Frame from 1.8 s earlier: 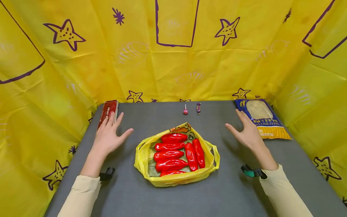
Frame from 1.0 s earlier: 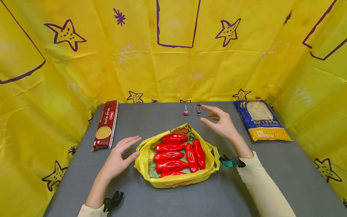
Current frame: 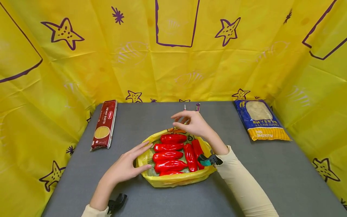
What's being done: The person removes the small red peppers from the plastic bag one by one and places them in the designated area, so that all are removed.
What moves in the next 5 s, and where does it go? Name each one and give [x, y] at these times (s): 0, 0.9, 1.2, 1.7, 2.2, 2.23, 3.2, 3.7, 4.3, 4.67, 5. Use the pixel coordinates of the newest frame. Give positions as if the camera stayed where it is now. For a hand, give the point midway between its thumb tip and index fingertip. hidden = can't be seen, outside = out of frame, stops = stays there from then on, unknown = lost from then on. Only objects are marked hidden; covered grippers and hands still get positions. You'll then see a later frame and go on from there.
red pepper: [174, 139] [171, 139] [170, 139] [171, 139] [169, 139] [169, 139] [167, 138] stops
yellow plastic bag: [176, 159] [175, 159] [174, 159] [174, 159] [172, 159] [172, 159] [169, 159] [169, 159] [166, 159] stops
right hand: [170, 123] [163, 137] [161, 138] [162, 140] [160, 140] [160, 140] [157, 140] stops

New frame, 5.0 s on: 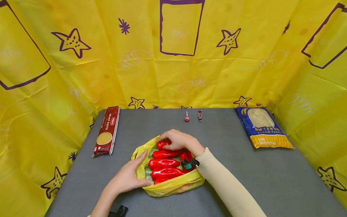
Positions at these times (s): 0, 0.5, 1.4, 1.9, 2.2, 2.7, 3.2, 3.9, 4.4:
red pepper: [166, 144] [169, 143] [175, 130] [190, 126] [200, 130] [200, 136] [200, 139] [197, 138] [195, 137]
yellow plastic bag: [169, 166] [169, 166] [170, 164] [170, 164] [169, 164] [163, 163] stops
left hand: [148, 166] [150, 167] [145, 163] [144, 165] [144, 165] [137, 164] stops
right hand: [158, 147] [160, 145] [165, 123] [185, 116] [196, 120] [198, 127] [197, 131] stops

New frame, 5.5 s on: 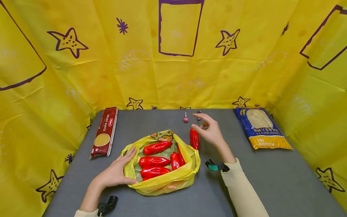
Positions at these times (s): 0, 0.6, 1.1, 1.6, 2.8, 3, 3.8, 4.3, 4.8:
red pepper: [157, 148] [157, 148] [157, 148] [153, 148] [150, 148] [151, 148] [156, 146] [161, 142] [166, 139]
right hand: [191, 121] [157, 124] [143, 142] [145, 150] [142, 153] [143, 153] [148, 150] [147, 142] [155, 132]

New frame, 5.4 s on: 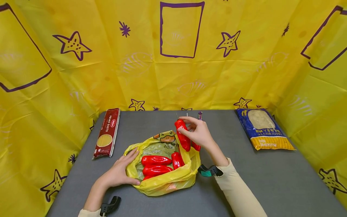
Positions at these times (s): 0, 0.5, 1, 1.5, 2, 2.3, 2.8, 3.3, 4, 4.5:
red pepper: [183, 135] [201, 135] [211, 137] [212, 141] [212, 142] [212, 142] [210, 142] stops
right hand: [177, 125] [197, 125] [209, 127] [210, 132] [208, 132] [209, 131] [210, 131] [211, 130] [200, 121] [177, 118]

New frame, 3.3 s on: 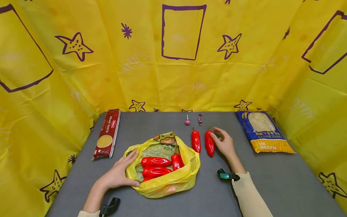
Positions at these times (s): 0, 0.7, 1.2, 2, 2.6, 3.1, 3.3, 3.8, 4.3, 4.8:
right hand: [211, 132] [201, 123] [177, 120] [148, 131] [140, 144] [142, 159] [142, 162] [144, 164] [144, 163] [144, 161]

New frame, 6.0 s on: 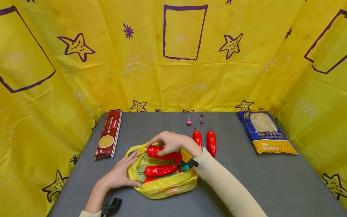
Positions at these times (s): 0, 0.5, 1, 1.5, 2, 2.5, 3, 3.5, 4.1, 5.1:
red pepper: [162, 154] [164, 150] [172, 143] [186, 138] [213, 137] [226, 142] [228, 145] [227, 145] [227, 145] hidden
right hand: [150, 152] [153, 147] [161, 139] [179, 131] [211, 128] [226, 133] [226, 136] [226, 135] [226, 134] [200, 134]

